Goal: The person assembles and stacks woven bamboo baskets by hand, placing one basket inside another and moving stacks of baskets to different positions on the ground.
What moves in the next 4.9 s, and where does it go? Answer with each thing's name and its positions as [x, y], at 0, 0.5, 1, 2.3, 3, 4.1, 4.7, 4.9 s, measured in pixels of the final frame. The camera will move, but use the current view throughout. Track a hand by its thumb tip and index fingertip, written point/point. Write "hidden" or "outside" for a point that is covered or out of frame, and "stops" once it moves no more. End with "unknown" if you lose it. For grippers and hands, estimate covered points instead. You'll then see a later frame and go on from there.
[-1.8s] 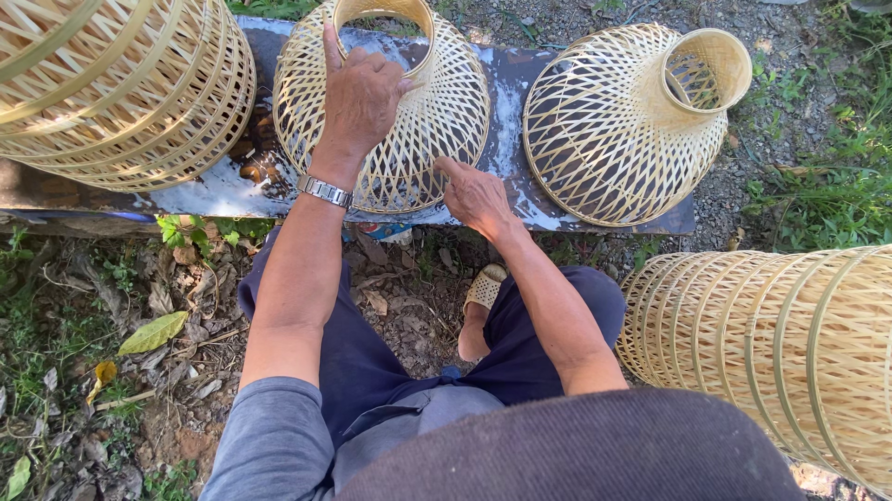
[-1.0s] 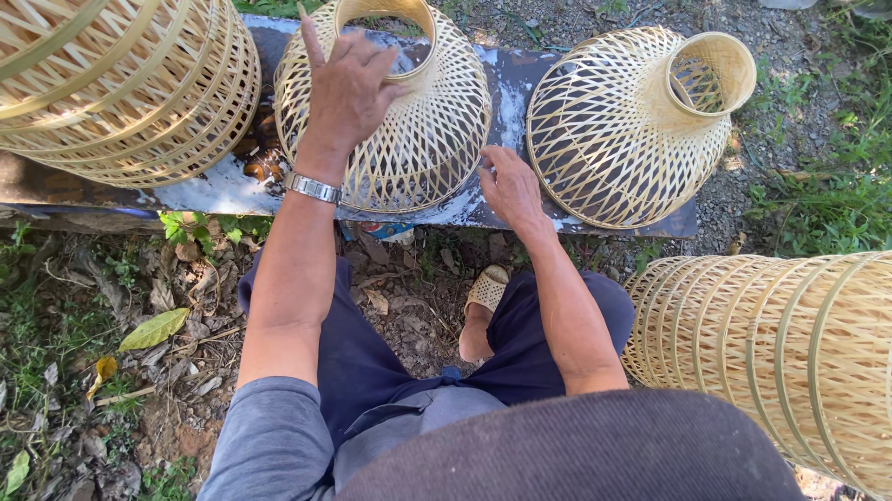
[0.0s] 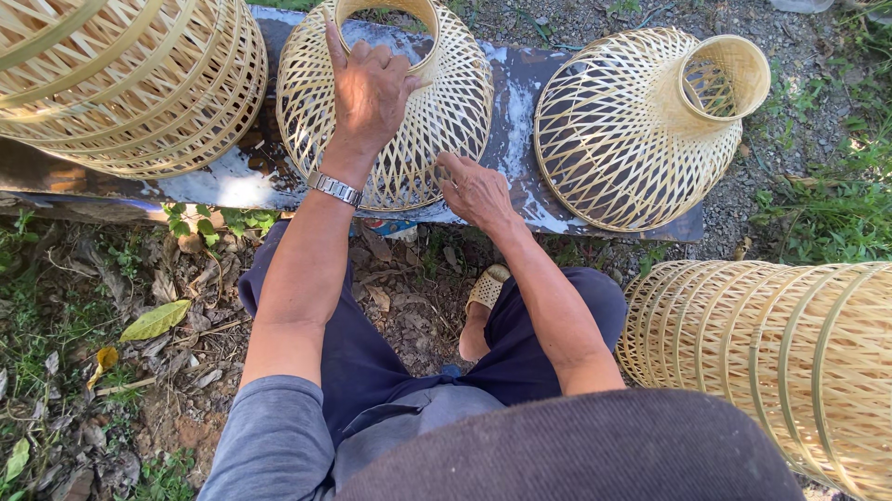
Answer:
left hand: [414, 81]/[405, 76] [393, 84]/[393, 73] [388, 82]/[388, 60] [387, 85]/[381, 79] [406, 85]/[404, 60] [395, 87]/[391, 61] [398, 81]/[391, 71] [398, 80]/[392, 71]

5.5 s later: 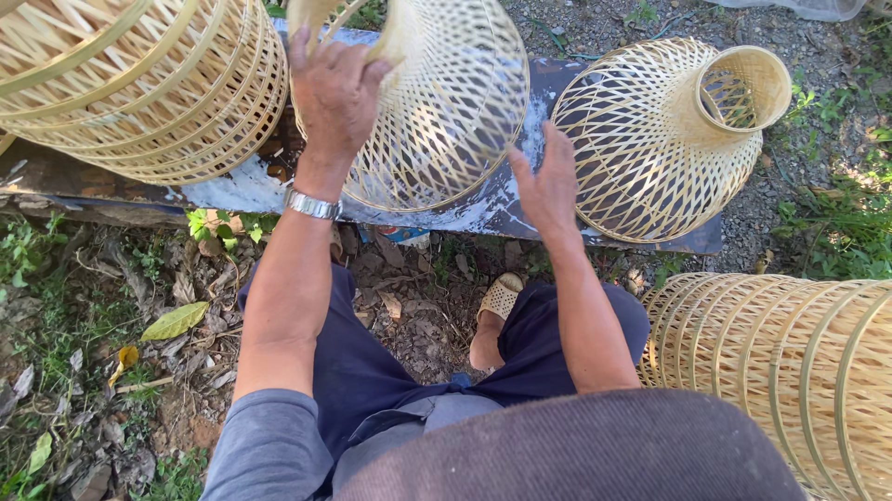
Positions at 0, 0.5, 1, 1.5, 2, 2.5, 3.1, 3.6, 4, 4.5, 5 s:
dome-shaped woven bamboo basket with narrow neck: [411, 90] [452, 95] [456, 96] [434, 113] [434, 117] [413, 129] [365, 142] [376, 131] [369, 133] [375, 132] [376, 132]
left hand: [386, 64]/[373, 59] [367, 66]/[344, 62] [380, 77]/[367, 50] [390, 84]/[376, 54] [378, 71]/[377, 51] [360, 60]/[360, 40] [412, 101]/[410, 77] [385, 107]/[392, 96] [376, 111]/[384, 99] [381, 112]/[388, 98] [384, 116]/[383, 78]
right hand: [511, 152]/[547, 128] [530, 162]/[566, 122] [552, 146]/[573, 106] [486, 165]/[512, 105] [498, 150]/[515, 104] [466, 197]/[483, 141] [459, 199]/[466, 165] [446, 202]/[451, 171] [432, 209]/[432, 183] [432, 207]/[436, 187] [447, 196]/[453, 173]

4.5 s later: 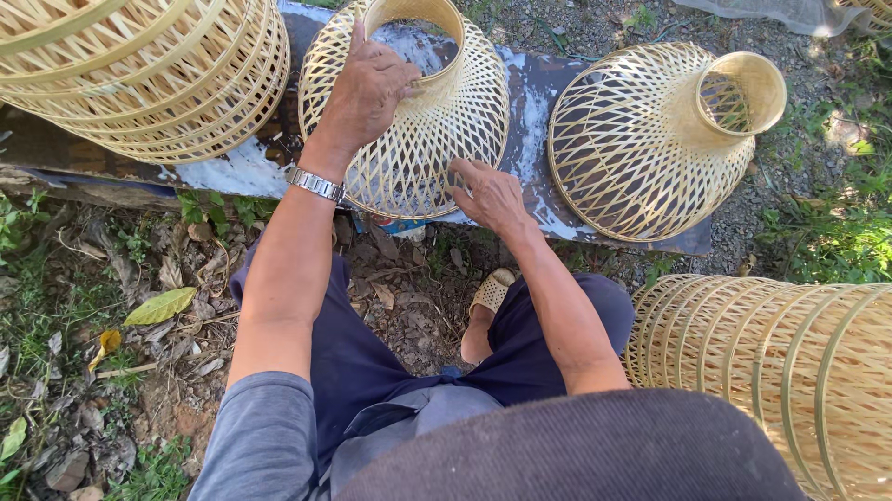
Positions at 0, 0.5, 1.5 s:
dome-shaped woven bamboo basket with narrow neck: [404, 109] [407, 108] [432, 106]
tall cylindrical woven bamboo basket: [138, 57] [138, 57] [160, 30]
left hand: [410, 90]/[418, 77] [415, 93]/[419, 55] [329, 43]/[315, 12]
right hand: [450, 191]/[455, 170] [465, 180]/[472, 159] [467, 88]/[472, 83]

